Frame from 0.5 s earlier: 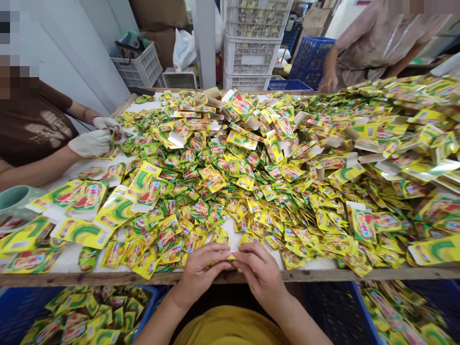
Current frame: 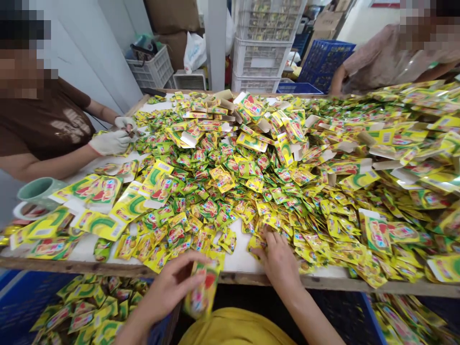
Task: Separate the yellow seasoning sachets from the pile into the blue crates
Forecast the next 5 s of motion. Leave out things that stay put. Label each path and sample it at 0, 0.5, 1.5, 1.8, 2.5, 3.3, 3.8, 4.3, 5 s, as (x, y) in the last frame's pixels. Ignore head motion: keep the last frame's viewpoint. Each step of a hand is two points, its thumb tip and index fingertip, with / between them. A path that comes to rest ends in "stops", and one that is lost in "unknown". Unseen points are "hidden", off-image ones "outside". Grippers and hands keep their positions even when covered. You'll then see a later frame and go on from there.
small yellow-green carton: (162, 191) (162, 191) (248, 244) (264, 255) (253, 237) (251, 247) (245, 247) (244, 250) (241, 254)
bunch of yellow seasoning sachets: hidden hidden (274, 229) (274, 230) (277, 231) (263, 240) (254, 242) hidden hidden
right hand: (257, 244)/(260, 239) (223, 218)/(215, 219) (270, 227)/(268, 225) (270, 229)/(270, 228) (272, 231)/(275, 236) (271, 241)/(264, 243) (263, 245)/(254, 244) (257, 247)/(255, 245) (249, 245)/(245, 242)

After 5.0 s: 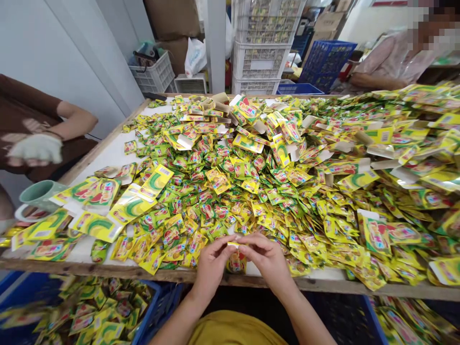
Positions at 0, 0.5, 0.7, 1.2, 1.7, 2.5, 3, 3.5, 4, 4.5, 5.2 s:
small yellow-green carton: hidden hidden hidden hidden hidden (181, 206) (247, 229) (239, 237) (243, 239) (250, 251) (242, 258)
small yellow-green carton: (157, 180) (157, 180) (157, 180) (157, 180) (157, 180) (184, 181) stops
bunch of yellow seasoning sachets: hidden hidden hidden hidden (219, 233) (251, 232) (267, 234) (256, 238) (263, 233) (254, 237) hidden
left hand: (235, 246)/(237, 237) (238, 249)/(243, 243) (235, 257)/(238, 241) (240, 266)/(244, 259) (92, 302)/(89, 299) (200, 208)/(193, 187) (239, 236)/(228, 210) (242, 234)/(239, 226) (239, 234)/(239, 234) (257, 258)/(252, 248) (238, 246)/(240, 238)
right hand: (241, 246)/(238, 244) (242, 251)/(241, 249) (245, 256)/(240, 249) (254, 242)/(246, 240) (238, 230)/(226, 235) (250, 235)/(250, 229) (268, 231)/(270, 231) (253, 235)/(255, 230) (257, 232)/(259, 227) (255, 237)/(254, 241) (247, 249)/(241, 242)

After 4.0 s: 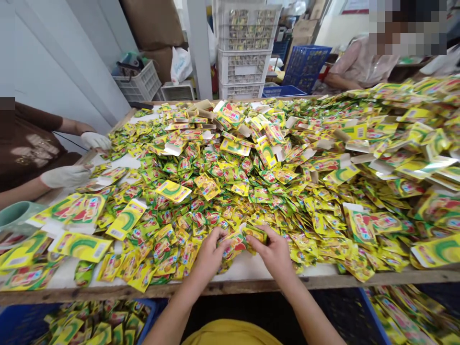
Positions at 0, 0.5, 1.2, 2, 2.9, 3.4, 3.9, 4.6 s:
small yellow-green carton: (233, 244) (240, 256) (230, 265) (236, 262) (239, 262) (196, 260) outside hidden
small yellow-green carton: (126, 219) (126, 219) (126, 219) (126, 219) (126, 219) (126, 219) (126, 219) (94, 212)
bunch of yellow seasoning sachets: (254, 236) (245, 241) hidden hidden hidden hidden hidden hidden
bunch of yellow seasoning sachets: hidden hidden hidden hidden hidden (261, 196) (239, 259) (251, 260)
left hand: (231, 239)/(231, 238) (249, 262)/(245, 252) (229, 251)/(232, 243) (239, 250)/(241, 246) (237, 265)/(243, 249) (201, 245)/(204, 240) unknown
right hand: (249, 235)/(251, 230) (246, 240)/(245, 245) (238, 253)/(232, 247) (245, 251)/(242, 250) (250, 262)/(243, 255) (260, 207)/(256, 196) (241, 257)/(244, 255) (244, 262)/(246, 258)

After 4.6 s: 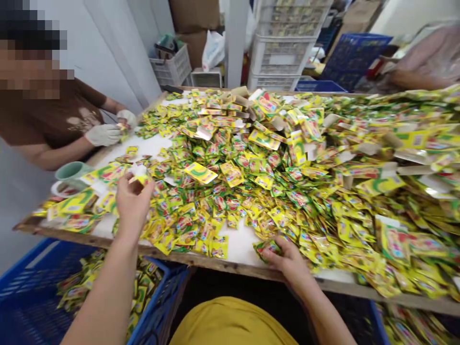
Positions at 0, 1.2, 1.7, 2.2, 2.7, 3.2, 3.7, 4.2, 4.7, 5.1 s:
small yellow-green carton: (138, 178) (256, 247) (257, 248) (254, 244) (261, 252) (258, 244) (261, 247) (260, 248) (261, 253) (175, 297)
bunch of yellow seasoning sachets: (267, 249) (261, 235) (259, 243) hidden hidden hidden hidden hidden hidden hidden
left hand: (162, 184)/(150, 172) (262, 244)/(263, 241) (262, 253)/(263, 242) (262, 250)/(261, 251) (260, 255)/(260, 244) (259, 234)/(261, 227) (261, 240)/(266, 239) (262, 243)/(268, 239) (259, 254)/(265, 245) (189, 277)/(192, 278)
right hand: (261, 249)/(262, 247) (265, 237)/(261, 237) (262, 251)/(261, 248) (260, 247)/(257, 250) (268, 249)/(266, 247) (264, 235)/(262, 233) (268, 240)/(265, 238) (265, 243)/(265, 240) (279, 249)/(270, 243) (300, 201)/(293, 191)

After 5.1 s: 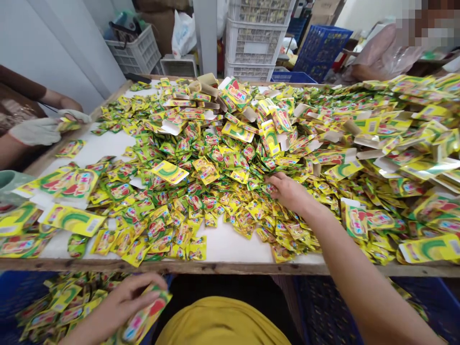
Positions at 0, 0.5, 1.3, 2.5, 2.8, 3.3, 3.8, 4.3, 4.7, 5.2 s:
small yellow-green carton: hidden hidden hidden (225, 241) (227, 244) (225, 246) (224, 245) (228, 244) (222, 251) (223, 243)
bunch of yellow seasoning sachets: (268, 185) (257, 209) (239, 228) (236, 225) (234, 228) (227, 235) (225, 235) hidden hidden hidden
right hand: (274, 191)/(268, 182) (251, 209)/(257, 206) (250, 224)/(239, 222) (238, 230)/(231, 225) (234, 233)/(229, 228) (235, 233)/(226, 231) (230, 234)/(227, 234) (226, 250)/(226, 248) (232, 253)/(230, 249) (228, 229)/(224, 229)

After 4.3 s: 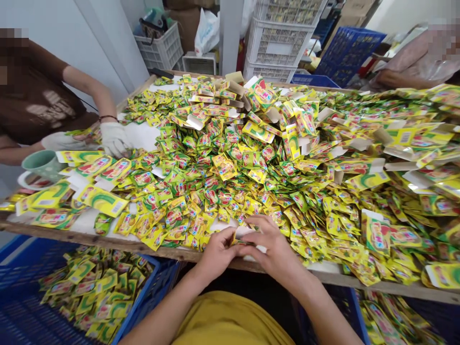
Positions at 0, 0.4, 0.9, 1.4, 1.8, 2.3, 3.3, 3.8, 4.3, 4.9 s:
small yellow-green carton: (244, 241) (240, 246) (240, 239) (242, 241) (244, 244) (240, 240) (80, 302) hidden hidden hidden
small yellow-green carton: (103, 201) (103, 201) (103, 201) (103, 201) (103, 201) (103, 201) (103, 201) (92, 202) (117, 193) (239, 227)
bunch of yellow seasoning sachets: hidden hidden hidden hidden hidden (314, 201) (249, 208) (254, 213) (253, 219) (252, 219)
left hand: (248, 244)/(246, 240) (245, 248)/(248, 238) (238, 226)/(240, 222) (241, 235)/(244, 230) (241, 246)/(251, 238) (238, 247)/(248, 228) (83, 289)/(85, 292) (92, 202)/(69, 189) (135, 194)/(125, 189) (242, 225)/(241, 227)
right hand: (243, 246)/(242, 244) (250, 249)/(248, 245) (246, 225)/(241, 225) (246, 232)/(245, 231) (273, 224)/(266, 221) (315, 197)/(315, 194) (250, 205)/(253, 201) (247, 209)/(250, 205) (257, 214)/(260, 210) (252, 223)/(247, 214)

